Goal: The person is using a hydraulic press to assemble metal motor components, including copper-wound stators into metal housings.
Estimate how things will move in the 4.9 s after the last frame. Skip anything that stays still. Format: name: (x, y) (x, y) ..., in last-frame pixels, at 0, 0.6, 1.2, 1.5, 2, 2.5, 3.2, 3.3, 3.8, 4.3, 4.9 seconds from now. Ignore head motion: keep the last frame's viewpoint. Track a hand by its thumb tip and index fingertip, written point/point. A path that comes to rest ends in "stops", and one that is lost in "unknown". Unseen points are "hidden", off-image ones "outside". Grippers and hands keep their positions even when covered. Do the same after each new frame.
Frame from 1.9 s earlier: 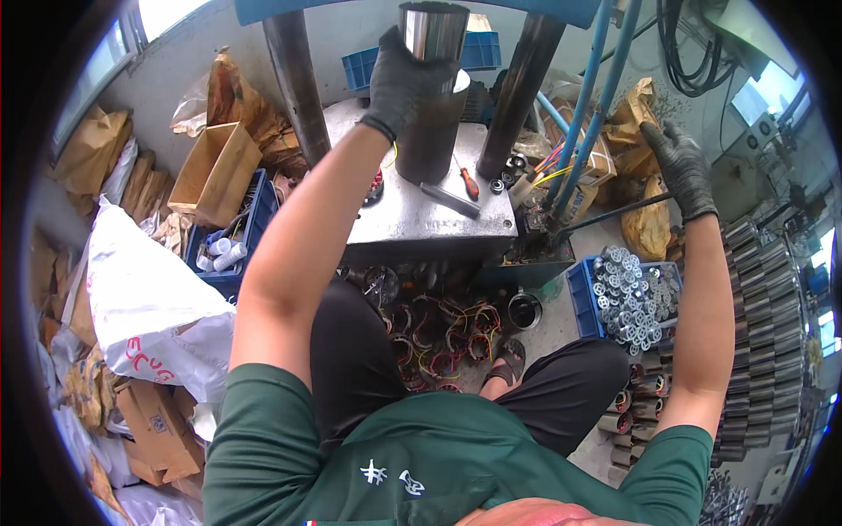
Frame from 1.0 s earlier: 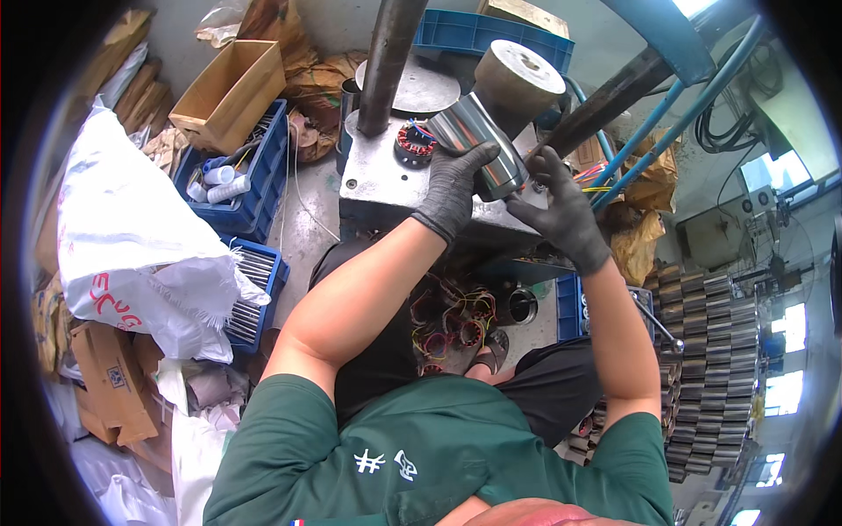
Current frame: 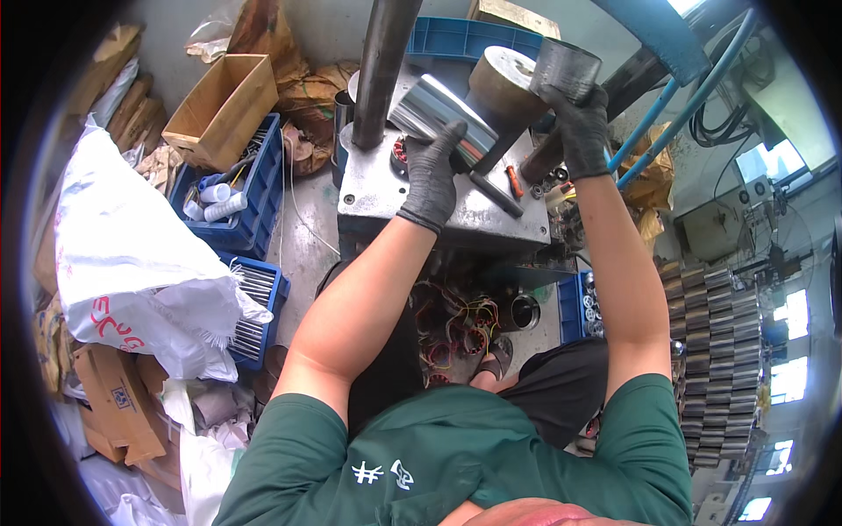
shiny steel motor housing: (443, 122) (516, 156) (575, 321) (547, 405) (534, 452) (568, 444) hidden hidden hidden hidden hidden
dull gray steel sleeve: (564, 72) (539, 60) stops
left hand: (464, 124)/(437, 113) (502, 140)/(508, 134) (484, 200)/(492, 198) (459, 178)/(453, 171) (453, 179)/(446, 167) (435, 211)/(443, 192) (673, 436)/(739, 340) (669, 447)/(737, 348) unknown
right hand: (542, 87)/(573, 83) (539, 137)/(536, 122) (578, 328)/(575, 324) (561, 397)/(545, 399) (534, 454)/(530, 451) (573, 443)/(567, 443) (564, 362)/(560, 359) (574, 336)/(569, 333) (521, 316)/(513, 308) (527, 340)/(522, 327) (513, 325)/(506, 306)

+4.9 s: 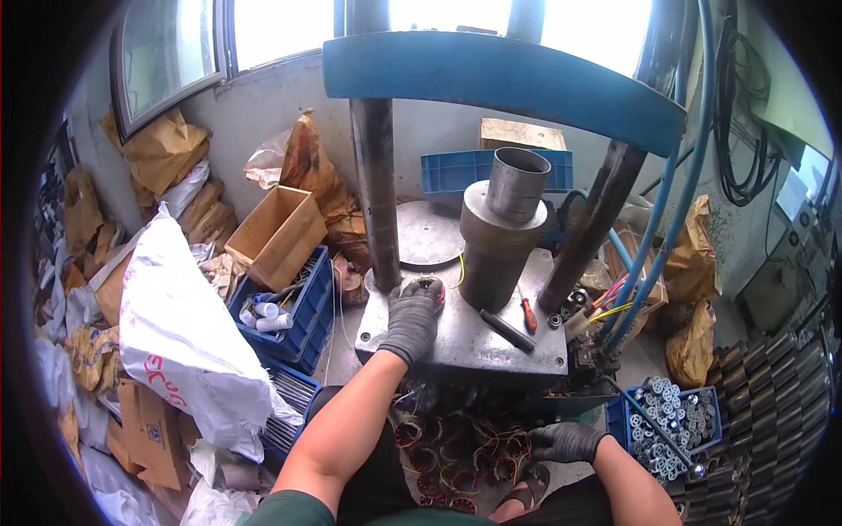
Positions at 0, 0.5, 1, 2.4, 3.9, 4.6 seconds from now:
copper-wound stator with colored leads: (426, 295) (526, 362) (537, 380) (526, 386) (534, 140) (525, 149)
left hand: (437, 303)/(437, 284) (526, 371)/(519, 331) (524, 365)/(528, 352) (521, 383)/(524, 360) (550, 157)/(524, 135) (533, 167)/(503, 143)
right hand: (534, 456)/(531, 438) (541, 373)/(543, 352) (563, 363)/(532, 362) (514, 399)/(530, 359) (536, 360)/(515, 351) (519, 391)/(503, 376)

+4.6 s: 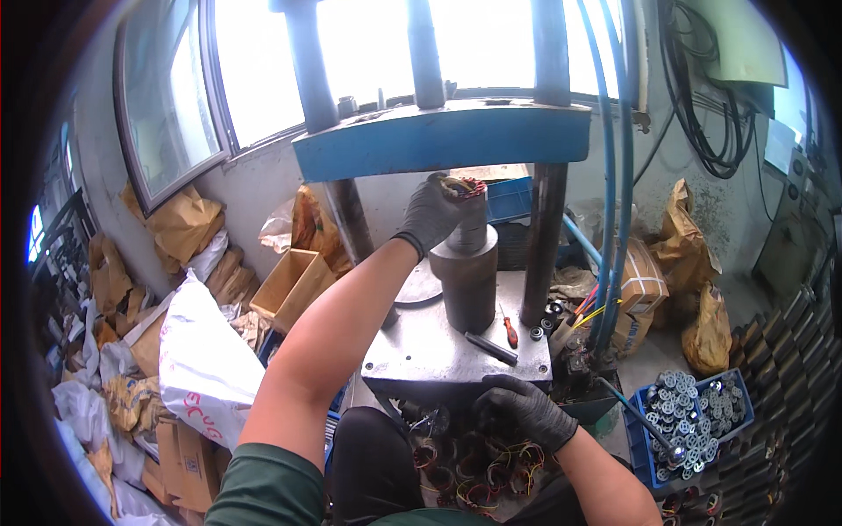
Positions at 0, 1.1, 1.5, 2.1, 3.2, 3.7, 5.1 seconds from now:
shiny steel motor housing: hidden (367, 506) (362, 502) (304, 351) (401, 188) (419, 174) (460, 163)
press control lever with ball knob: (637, 414) (637, 414) (637, 414) (634, 410) (631, 358) (633, 359) (629, 379)
left hand: (479, 202)/(455, 188) (357, 501)/(346, 496) (357, 491)/(350, 489) (275, 368)/(287, 359) (409, 185)/(400, 185) (430, 169)/(407, 166) (479, 198)/(449, 169)
right hand: (492, 395)/(481, 384) (540, 442)/(535, 422) (534, 442)/(529, 421) (667, 444)/(670, 429) (682, 270)/(682, 269) (680, 273)/(681, 272) (655, 353)/(655, 326)

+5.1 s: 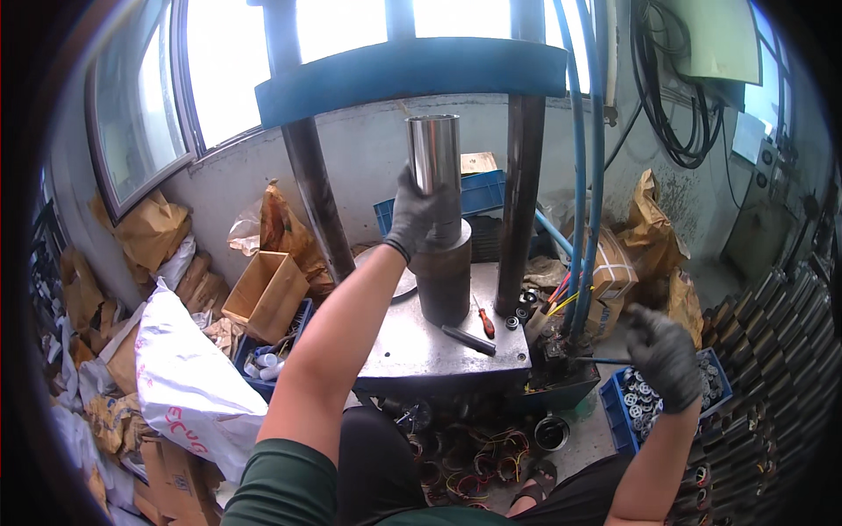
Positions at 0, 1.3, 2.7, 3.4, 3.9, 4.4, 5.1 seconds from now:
shiny steel motor housing: (433, 158) (442, 158) (439, 166) (439, 172) (438, 180) (438, 182) (441, 191)
press control lever with ball knob: (608, 362) (602, 408) (619, 351) (601, 406) stops
left hand: (452, 192)/(421, 164) (456, 203)/(430, 179) (452, 194)/(434, 176) (444, 185)/(444, 176) (452, 199)/(430, 178) (453, 202)/(431, 181) (453, 209)/(430, 185)
right hand: (633, 334)/(631, 309) (607, 463)/(613, 460) (649, 298)/(642, 282) (610, 457)/(618, 457) (610, 454)/(621, 451) (609, 454)/(621, 451) (609, 459)/(618, 461)

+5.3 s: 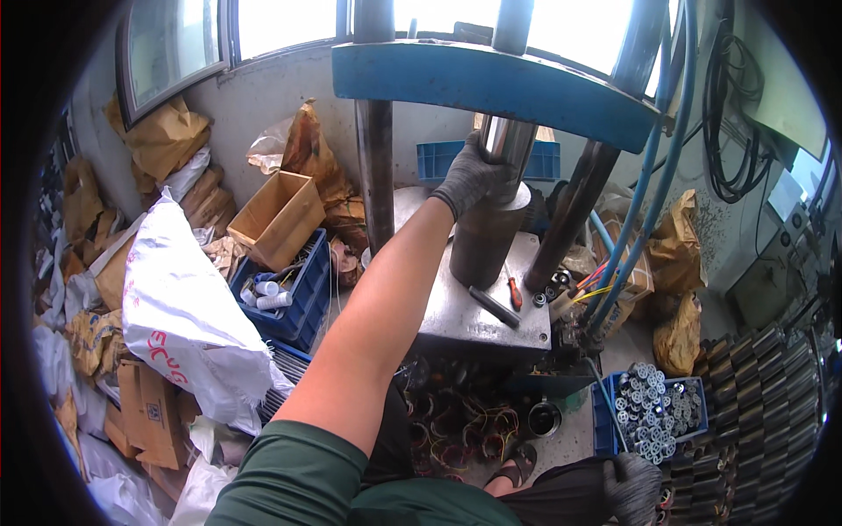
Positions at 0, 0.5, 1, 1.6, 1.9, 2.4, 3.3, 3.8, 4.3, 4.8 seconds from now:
dull gray steel sleeve: hidden hidden hidden hidden hidden hidden hidden hidden (469, 306) (538, 203)
shiny steel motor housing: (507, 150) (506, 154) (505, 157) (506, 158) (505, 159) (505, 158) (450, 242) (434, 274) (421, 266) (395, 252)
press control lever with ball knob: (609, 409) (612, 402) (615, 404) (617, 407) (617, 402) (639, 365) (656, 418) stops
left hand: (519, 172)/(494, 139) (523, 169)/(493, 142) (520, 169)/(493, 150) (518, 171)/(492, 154) (520, 170)/(494, 153) (526, 170)/(496, 137) (484, 264)/(456, 218) (447, 273)/(446, 257) (435, 263)/(438, 251) (402, 251)/(420, 244)
right hand: (608, 461)/(615, 463) (622, 455)/(625, 437) (621, 462)/(622, 451) (619, 468)/(617, 457) (628, 455)/(627, 442) (691, 337)/(687, 326) (670, 342)/(687, 320) (502, 361)/(509, 313) (459, 326)/(475, 283) (514, 244)/(546, 200)

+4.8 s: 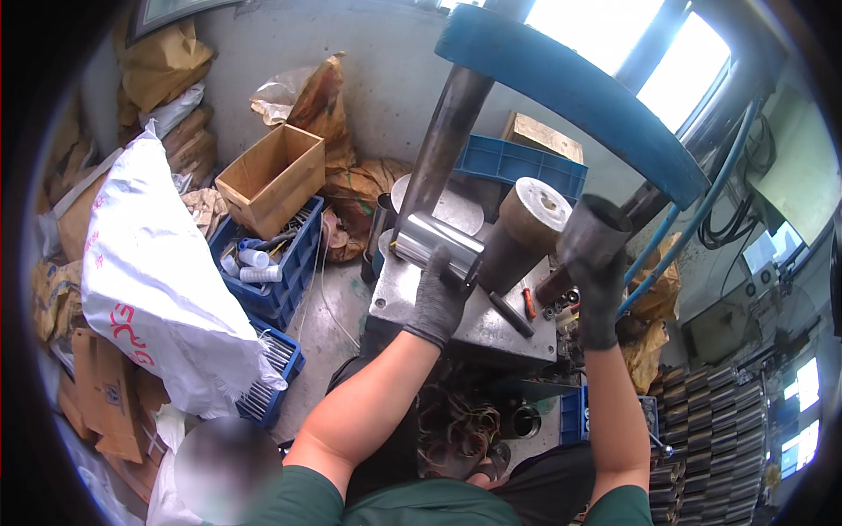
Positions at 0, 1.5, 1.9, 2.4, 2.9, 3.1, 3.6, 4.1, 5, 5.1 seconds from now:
dull gray steel sleeve: (592, 233) (563, 191) stops
shiny steel motor housing: (438, 249) (565, 511) outside outside outside outside hidden hidden hidden hidden
left hand: (441, 247)/(453, 241) (472, 398)/(473, 395) (456, 407)/(455, 397) (431, 397)/(435, 390) (452, 404)/(454, 393) (470, 399)/(473, 388) (506, 369)/(510, 355) (517, 330)/(515, 317) (497, 307)/(496, 302) (497, 303)/(496, 299)
right hand: (565, 266)/(599, 232) (559, 509)/(551, 509) outside outside outside (529, 489)/(525, 487) (527, 425)/(524, 421) (396, 429)/(385, 411) (390, 415)/(389, 396) (395, 414)/(393, 395)

